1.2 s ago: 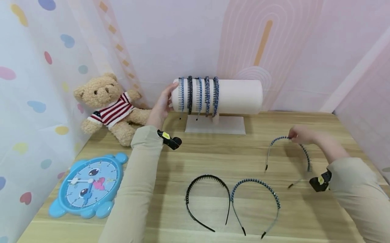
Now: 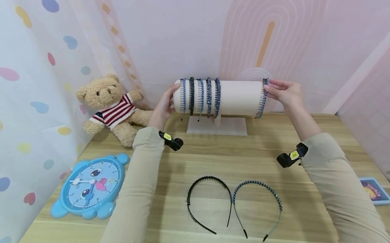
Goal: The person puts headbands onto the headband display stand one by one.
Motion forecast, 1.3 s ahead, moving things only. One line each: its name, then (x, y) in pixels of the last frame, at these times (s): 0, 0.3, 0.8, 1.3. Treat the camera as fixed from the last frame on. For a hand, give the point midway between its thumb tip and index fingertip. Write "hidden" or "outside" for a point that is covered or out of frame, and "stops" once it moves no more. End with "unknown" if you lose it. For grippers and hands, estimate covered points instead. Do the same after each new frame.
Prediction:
blue beaded headband: (263, 99) (258, 99) (243, 99) hidden
right hand: (255, 84) (253, 82) (234, 84) unknown

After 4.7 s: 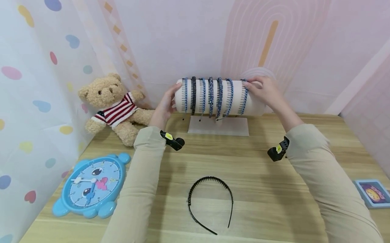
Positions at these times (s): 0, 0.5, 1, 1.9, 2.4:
black toothed headband: (210, 202) (210, 202) (210, 202) (224, 177) (260, 133)
right hand: (237, 83) (244, 75) unknown

